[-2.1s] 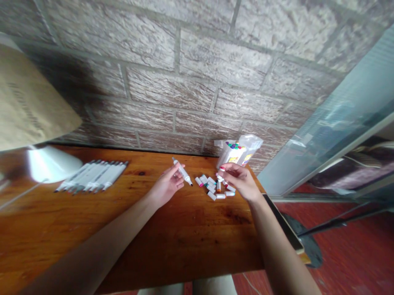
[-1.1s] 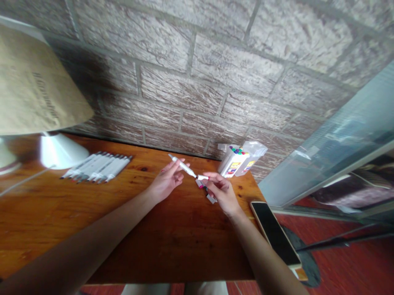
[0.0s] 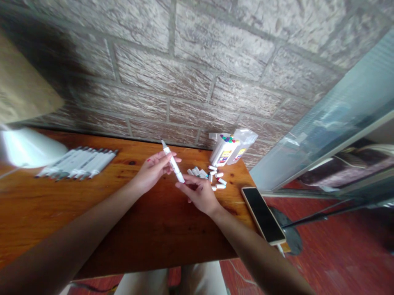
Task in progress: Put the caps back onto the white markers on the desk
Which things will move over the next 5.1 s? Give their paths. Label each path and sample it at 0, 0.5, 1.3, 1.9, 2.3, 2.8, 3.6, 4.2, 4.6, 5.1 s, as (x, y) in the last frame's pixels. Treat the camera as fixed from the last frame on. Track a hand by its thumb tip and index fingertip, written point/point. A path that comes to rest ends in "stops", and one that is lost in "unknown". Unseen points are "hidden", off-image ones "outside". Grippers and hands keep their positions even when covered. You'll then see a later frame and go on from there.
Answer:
white dual-tip marker with red ink: (172, 161) (172, 160) (222, 156) (213, 160) (214, 160) (188, 171) (187, 176) (187, 180) (198, 175) (198, 176)
white marker cap with red end: (181, 179) (181, 176) hidden hidden hidden (193, 184) (200, 194) (196, 197) (201, 195) (197, 186)
left hand: (172, 155)/(175, 155) (173, 156)/(178, 157) (178, 159)/(183, 166) (178, 159)/(181, 169) (178, 159)/(182, 170) (185, 170)/(185, 180) (185, 167)/(184, 178) (188, 174)/(181, 186) (189, 177)/(185, 180) (196, 193)/(198, 182)
right hand: (177, 185)/(174, 178) (180, 180)/(174, 178) (224, 153)/(215, 154) (215, 156)/(208, 161) (216, 155)/(211, 164) (191, 168)/(185, 181) (202, 160)/(187, 169) (191, 169)/(180, 174) (194, 166)/(191, 170) (198, 163)/(196, 169)

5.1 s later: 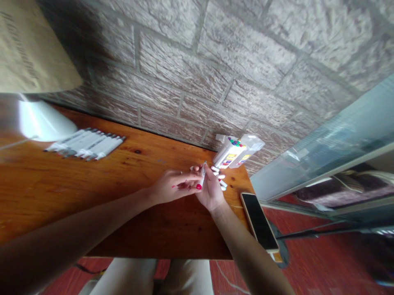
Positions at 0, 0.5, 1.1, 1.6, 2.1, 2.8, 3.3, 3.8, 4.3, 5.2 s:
white dual-tip marker with red ink: (203, 175) (204, 168) (209, 172) (210, 175) (202, 172) (192, 163) (194, 167) (193, 167) (193, 170) (192, 171)
white marker cap with red end: (200, 184) (193, 174) (192, 175) (192, 179) (186, 176) (179, 169) (180, 172) stops
white marker cap with red end: (223, 184) (223, 184) (223, 184) (223, 184) (223, 184) (223, 180) (226, 159) (212, 162) (209, 168) (209, 168)
left hand: (199, 191)/(201, 181) (193, 178)/(198, 170) (196, 180)/(195, 180) (196, 181)/(200, 181) (194, 177)/(195, 176) (189, 166)/(188, 169) (190, 171)/(192, 173) (191, 172)/(190, 174) (191, 174)/(191, 172) (193, 174)/(193, 174)
right hand: (204, 162)/(201, 167) (205, 163)/(204, 167) (204, 165)/(208, 181) (200, 167)/(206, 179) (192, 169)/(195, 181) (220, 181)/(225, 180) (223, 159)/(223, 160) (211, 164)/(211, 158) (210, 168)/(209, 165) (197, 178)/(198, 166)

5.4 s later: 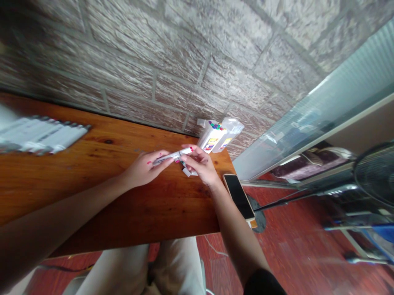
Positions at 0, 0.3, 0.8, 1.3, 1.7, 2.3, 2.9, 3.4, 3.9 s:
white dual-tip marker with red ink: (171, 157) (173, 158) (187, 156) (190, 167) (192, 161) (195, 155) (206, 137) (226, 115) (223, 119)
white marker cap with red end: (158, 161) (159, 164) (176, 167) (176, 179) (180, 173) (180, 162) (189, 140) (219, 122) hidden
white marker cap with red end: (187, 151) (188, 153) (198, 144) (203, 154) (203, 148) (208, 147) (223, 132) (232, 106) (227, 114)
left hand: (172, 160)/(172, 161) (175, 164)/(176, 162) (178, 172)/(171, 177) (178, 175)/(166, 182) (175, 168)/(164, 179) (174, 168)/(173, 168) (172, 162)/(170, 169) (171, 162)/(165, 171) (172, 162)/(162, 172)
right hand: (182, 159)/(182, 148) (176, 161)/(174, 157) (201, 147)/(184, 144) (212, 145)/(194, 155) (211, 141)/(196, 150) (202, 142)/(198, 147) (211, 136)/(215, 132) (223, 114)/(225, 119) (223, 112)/(225, 109)

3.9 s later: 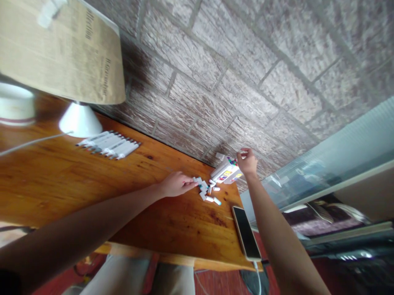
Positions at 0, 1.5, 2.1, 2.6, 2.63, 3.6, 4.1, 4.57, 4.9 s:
white dual-tip marker with grey band: (129, 151) (129, 151) (129, 151) (129, 151) (129, 151) (150, 158) (160, 161) (185, 175) (190, 180)
left hand: (197, 184)/(186, 190) (189, 172)/(180, 179) (190, 172)/(181, 179) (189, 172)/(181, 179) (189, 172)/(181, 179) (162, 159)/(156, 154) (164, 162)/(159, 161) (194, 165)/(189, 168) (197, 175)/(195, 174)
right hand: (240, 153)/(241, 150) (207, 170)/(203, 182) (204, 170)/(201, 183) (204, 170)/(201, 183) (204, 170)/(200, 183) (204, 173)/(201, 185) (203, 172)/(201, 184) (191, 180)/(185, 182) (195, 183)/(184, 184)

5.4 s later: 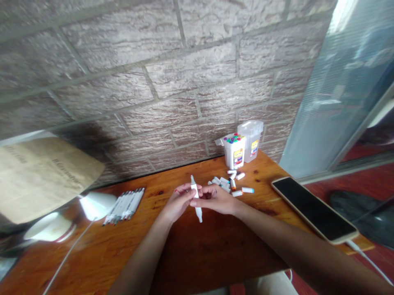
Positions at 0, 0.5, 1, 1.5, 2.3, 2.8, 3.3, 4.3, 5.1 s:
white dual-tip marker with grey band: (196, 200) (199, 196) (198, 196) (218, 165) (225, 164) (226, 162) (216, 175) (220, 174) (220, 173)
white marker cap with pink end: (211, 185) (211, 185) (211, 185) (211, 185) (205, 190) (185, 178) (189, 178) (188, 178) (185, 177)
left hand: (197, 191)/(200, 188) (197, 188)/(201, 185) (196, 186)/(199, 184) (202, 187)/(203, 183) (207, 191)/(210, 187) (185, 175)/(186, 175) (186, 176)/(188, 177) (185, 175)/(186, 177) (184, 175)/(184, 173)
right hand: (193, 206)/(196, 206) (194, 201)/(195, 202) (194, 196)/(197, 203) (213, 162)/(214, 174) (220, 157)/(221, 151) (215, 164)/(212, 160) (204, 178)/(200, 175) (209, 175)/(206, 173) (209, 177)/(210, 179)

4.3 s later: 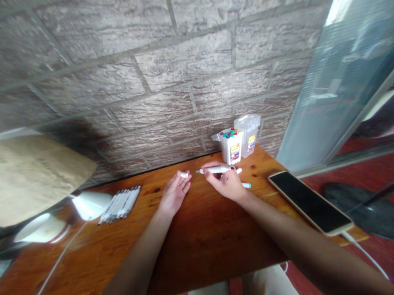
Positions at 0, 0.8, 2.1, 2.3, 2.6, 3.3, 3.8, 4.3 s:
white dual-tip marker with grey band: (215, 170) (215, 169) (215, 169) (214, 169) (212, 174) (202, 199) (204, 214) (203, 208)
white marker cap with pink end: (184, 175) (181, 174) (184, 178) (184, 178) (183, 179) (186, 187) (188, 188) (184, 178)
left hand: (181, 171)/(182, 173) (180, 172)/(179, 170) (180, 173)/(181, 175) (180, 174)/(182, 176) (179, 172)/(180, 177) (195, 187)/(197, 186) (200, 187)/(198, 188) (184, 175)/(184, 174)
right hand: (205, 171)/(202, 169) (205, 173)/(206, 175) (206, 172)/(206, 176) (205, 173)/(205, 176) (204, 173)/(216, 183) (195, 206)/(200, 207) (195, 223)/(206, 222) (194, 215)/(203, 216)

